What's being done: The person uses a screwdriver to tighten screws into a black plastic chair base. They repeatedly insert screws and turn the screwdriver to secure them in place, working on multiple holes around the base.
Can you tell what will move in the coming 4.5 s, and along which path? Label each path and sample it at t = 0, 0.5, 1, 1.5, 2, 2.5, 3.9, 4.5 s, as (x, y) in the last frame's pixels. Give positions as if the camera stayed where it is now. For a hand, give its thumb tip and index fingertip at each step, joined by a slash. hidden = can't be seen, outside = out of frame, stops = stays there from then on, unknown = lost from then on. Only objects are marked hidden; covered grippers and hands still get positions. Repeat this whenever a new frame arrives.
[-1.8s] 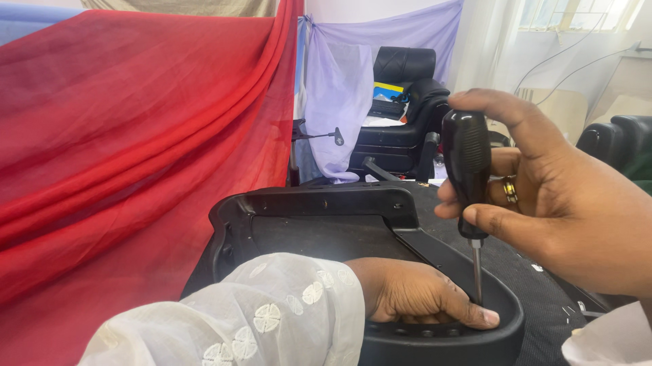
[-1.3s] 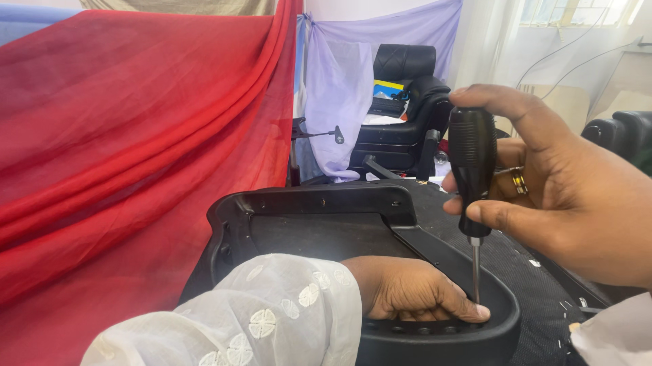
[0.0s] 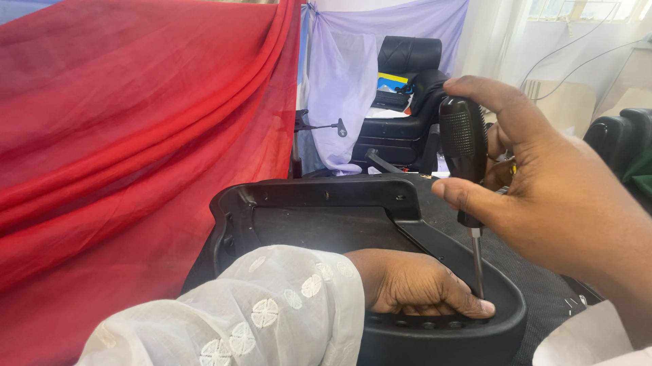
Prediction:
black-handled screwdriver: (469, 178) (485, 171) (511, 169) (511, 173) (505, 174) (503, 179) (496, 184) (491, 181)
left hand: (491, 313)/(468, 322) (483, 307)/(463, 313) (485, 307)/(475, 319) (486, 312)/(469, 323) (487, 314)/(459, 312) (487, 314)/(458, 313) (498, 316)/(475, 331) (496, 319)/(481, 336)
right hand: (449, 194)/(466, 98) (473, 179)/(478, 76) (500, 180)/(511, 70) (501, 184)/(506, 71) (491, 188)/(513, 78) (490, 191)/(506, 77) (496, 196)/(494, 90) (488, 193)/(493, 83)

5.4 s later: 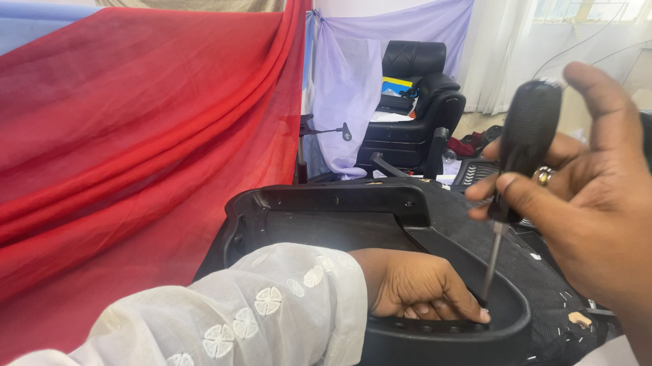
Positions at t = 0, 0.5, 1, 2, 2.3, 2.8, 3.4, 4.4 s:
black-handled screwdriver: (515, 181) (576, 197) (542, 300) (528, 290) (516, 271) (500, 281) (495, 256) (507, 270)
left hand: (489, 317)/(463, 311) (473, 310)/(447, 304) (470, 313)/(454, 310) (482, 306)/(475, 316) (478, 313)/(468, 313) (474, 322)/(461, 318) (502, 313)/(491, 332) (436, 249)/(436, 268)
right hand: (519, 174)/(570, 72) (533, 212)/(537, 194) (492, 288)/(510, 289) (486, 284)/(493, 279) (484, 304)/(490, 286) (475, 323)/(490, 320) (457, 256)/(476, 277) (474, 252)/(460, 257)

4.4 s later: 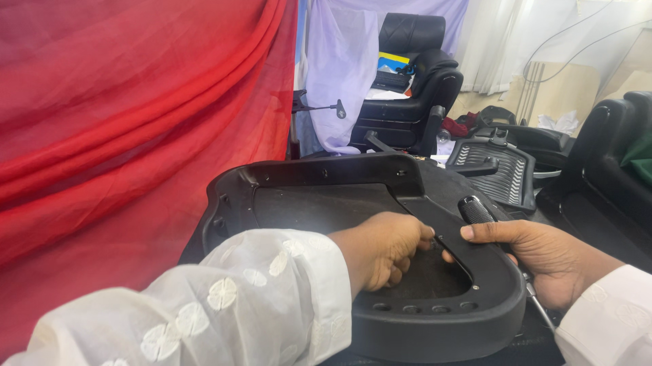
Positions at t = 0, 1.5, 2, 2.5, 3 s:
black-handled screwdriver: (501, 249) (496, 239) (502, 243) (571, 190) (500, 160)
small black screw: (432, 237) hidden hidden hidden (478, 278)
left hand: (431, 230)/(430, 248) (481, 287)/(465, 302) (482, 295)/(468, 307) (482, 300)/(467, 303) (480, 303)/(463, 302)
right hand: (469, 232)/(455, 237) (468, 229)/(455, 236) (466, 234)/(453, 240) (543, 151)/(544, 157) (513, 98)/(477, 99)

